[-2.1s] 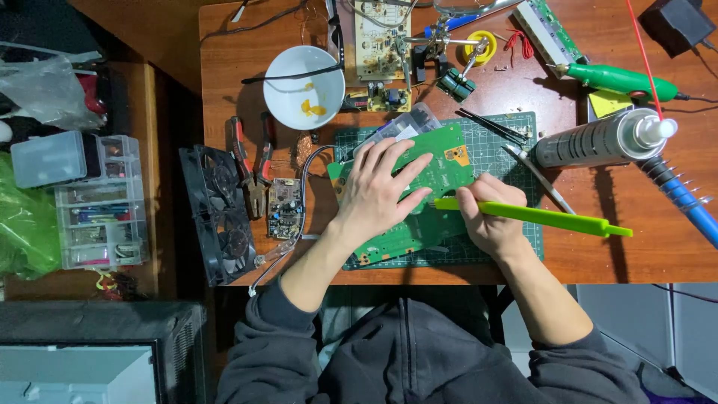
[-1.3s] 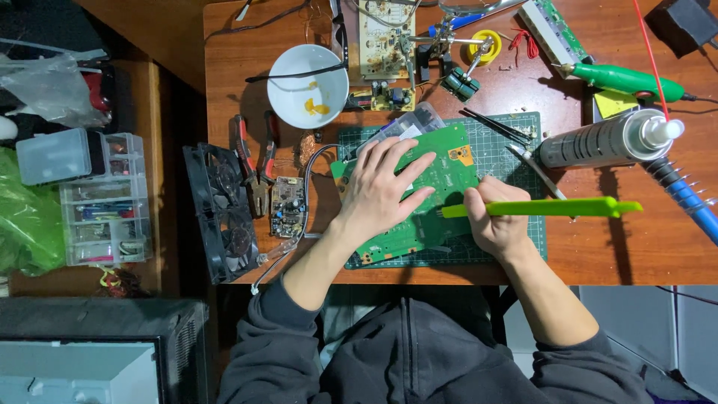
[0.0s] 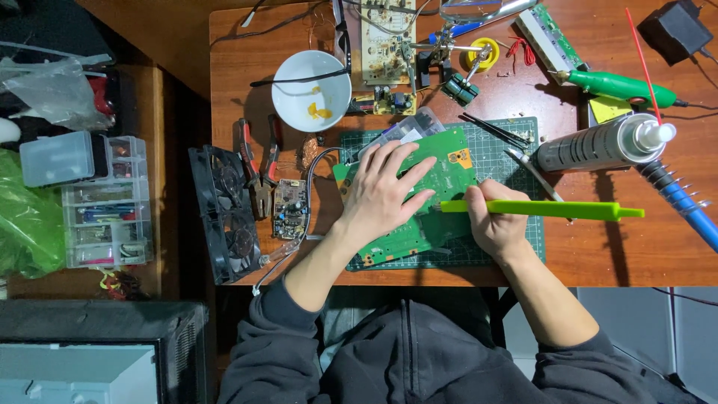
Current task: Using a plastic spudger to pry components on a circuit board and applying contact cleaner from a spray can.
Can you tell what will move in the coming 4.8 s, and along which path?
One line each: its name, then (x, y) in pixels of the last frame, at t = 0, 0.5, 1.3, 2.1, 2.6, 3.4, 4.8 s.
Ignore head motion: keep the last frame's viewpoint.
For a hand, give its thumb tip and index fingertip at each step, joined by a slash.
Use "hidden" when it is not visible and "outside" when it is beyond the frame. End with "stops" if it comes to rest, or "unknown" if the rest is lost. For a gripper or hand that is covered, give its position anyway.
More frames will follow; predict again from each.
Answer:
lime green plastic brush tool: (540, 209) (542, 202) (533, 208) (536, 204) (539, 196) (577, 210) (558, 209)
left hand: (433, 188)/(434, 161) (434, 188)/(433, 159) (433, 189)/(433, 160) (433, 189)/(435, 160) (433, 189)/(435, 159) (445, 201)/(427, 162) (434, 205)/(445, 150)
right hand: (475, 189)/(481, 214) (477, 186)/(479, 213) (468, 188)/(473, 209) (476, 187)/(469, 205) (479, 189)/(478, 219) (505, 189)/(487, 213) (479, 191)/(481, 215)

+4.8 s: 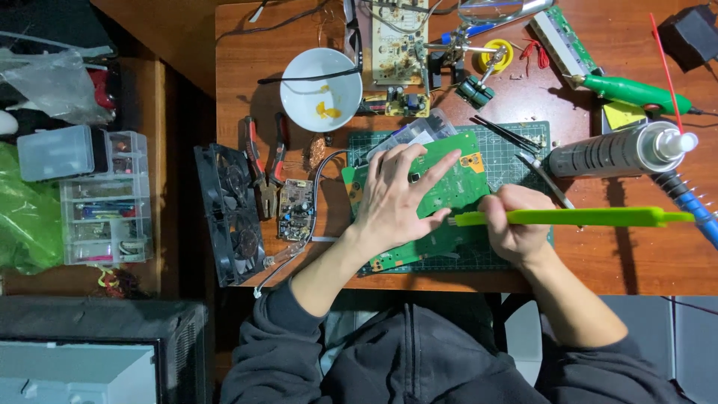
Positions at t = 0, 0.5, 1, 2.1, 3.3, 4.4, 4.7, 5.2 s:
lime green plastic brush tool: (570, 217) (567, 194) (573, 182) (551, 201) (574, 196) (573, 195) (560, 199) (548, 200)
left hand: (442, 209)/(456, 154) (439, 212)/(455, 156) (437, 215)/(462, 152) (436, 174)/(440, 147) (437, 177)/(439, 154) (439, 198)/(450, 163) (441, 197)/(449, 163) (450, 201)/(449, 163)
right hand: (489, 197)/(490, 221) (492, 176)/(478, 178) (497, 167)/(486, 182) (480, 195)/(491, 213) (496, 187)/(501, 211) (509, 154)/(498, 152) (502, 156)/(490, 156) (492, 156)/(485, 152)

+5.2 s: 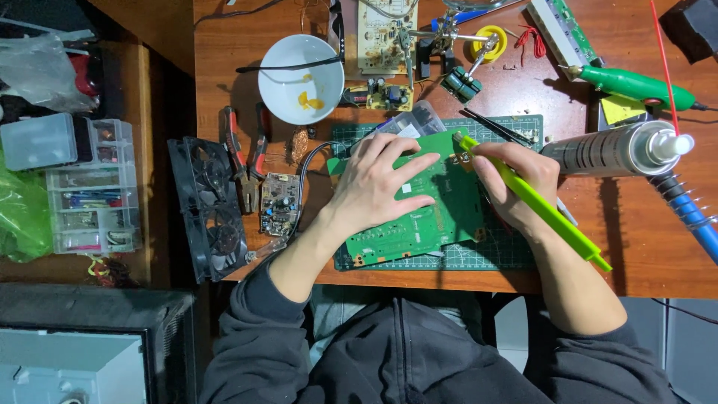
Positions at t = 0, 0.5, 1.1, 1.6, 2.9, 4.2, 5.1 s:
right hand: (478, 152)/(471, 148) (476, 154)/(468, 148) (476, 156)/(469, 149) (476, 155)/(469, 148) (480, 154)/(465, 155) (528, 170)/(472, 158) (529, 170)/(472, 158)

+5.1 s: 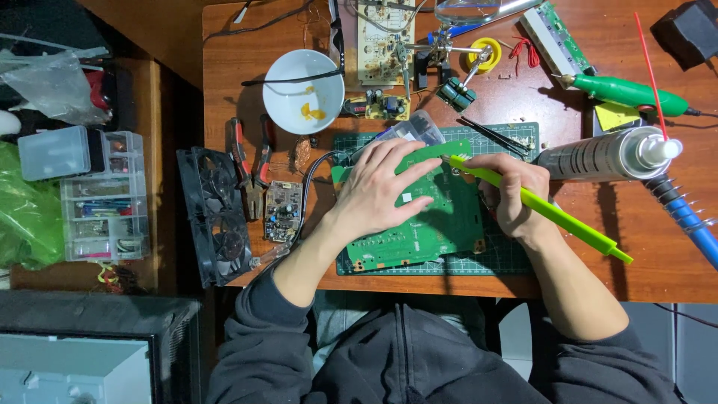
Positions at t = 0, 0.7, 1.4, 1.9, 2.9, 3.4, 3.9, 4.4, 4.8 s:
lime green plastic brush tool: (537, 205) (536, 208) (525, 208) (555, 212) (555, 213) (551, 211) (550, 214) (557, 208) (555, 205)
right hand: (523, 176)/(469, 165) (511, 176)/(470, 166) (476, 166)/(461, 164) (493, 168)/(482, 195) (503, 166)/(480, 189) (503, 168)/(476, 186) (501, 172)/(474, 188) (535, 177)/(481, 175) (527, 172)/(479, 165)

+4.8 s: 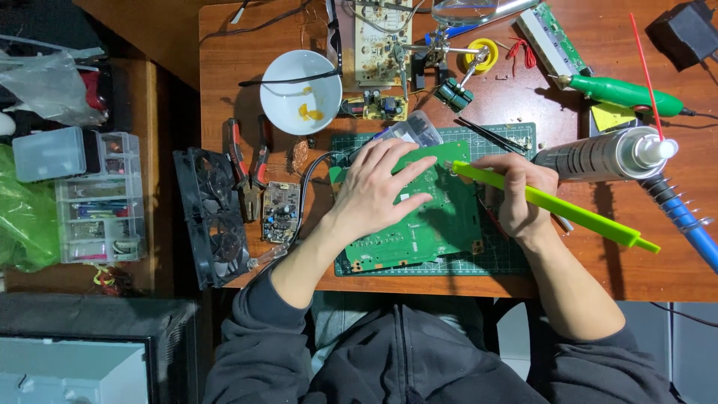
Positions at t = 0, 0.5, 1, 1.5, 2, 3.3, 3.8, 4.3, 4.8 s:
lime green plastic brush tool: (552, 204) (528, 214) (523, 211) (532, 196) (542, 194) (549, 192) stops
left hand: (431, 196)/(431, 160) (415, 171)/(428, 149) (423, 181)/(427, 154) (422, 181)/(425, 156) (423, 182)/(424, 157) (422, 183)/(424, 158) (422, 183)/(423, 159) (424, 185)/(425, 158) (422, 191)/(428, 161)
right hand: (524, 172)/(477, 165) (472, 181)/(459, 182) (469, 177)/(456, 179) (457, 179)/(450, 175) (469, 171)/(461, 170) (482, 165)/(474, 168) stops

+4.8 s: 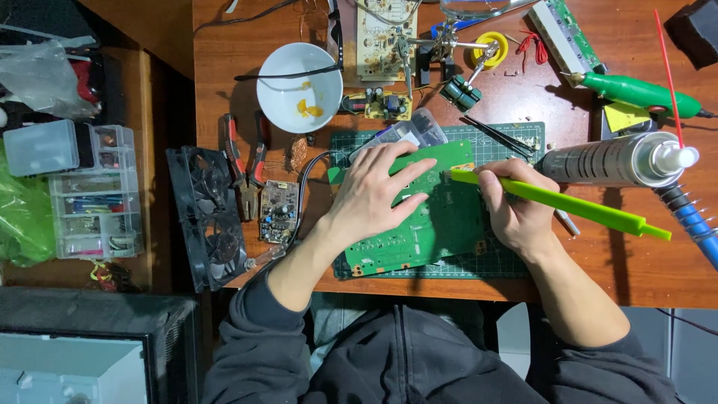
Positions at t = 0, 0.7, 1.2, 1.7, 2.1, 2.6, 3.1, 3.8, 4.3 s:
lime green plastic brush tool: (558, 201) (566, 195) (561, 197) (574, 185) (577, 225) (542, 262) (537, 260) (506, 257) (489, 227)
left hand: (425, 193)/(432, 162) (421, 190)/(431, 162) (422, 190)/(430, 162) (423, 195)/(430, 164) (414, 183)/(417, 149) (420, 197)/(428, 172) (428, 221)/(431, 176) (403, 207)/(410, 175) (417, 256)/(414, 230)
right hand: (485, 170)/(476, 172) (497, 168)/(486, 172) (489, 170)/(480, 175) (506, 158)/(490, 160) (516, 183)/(501, 182) (526, 218)/(517, 209) (516, 220)/(509, 208) (496, 219)/(494, 201) (509, 204)/(489, 186)

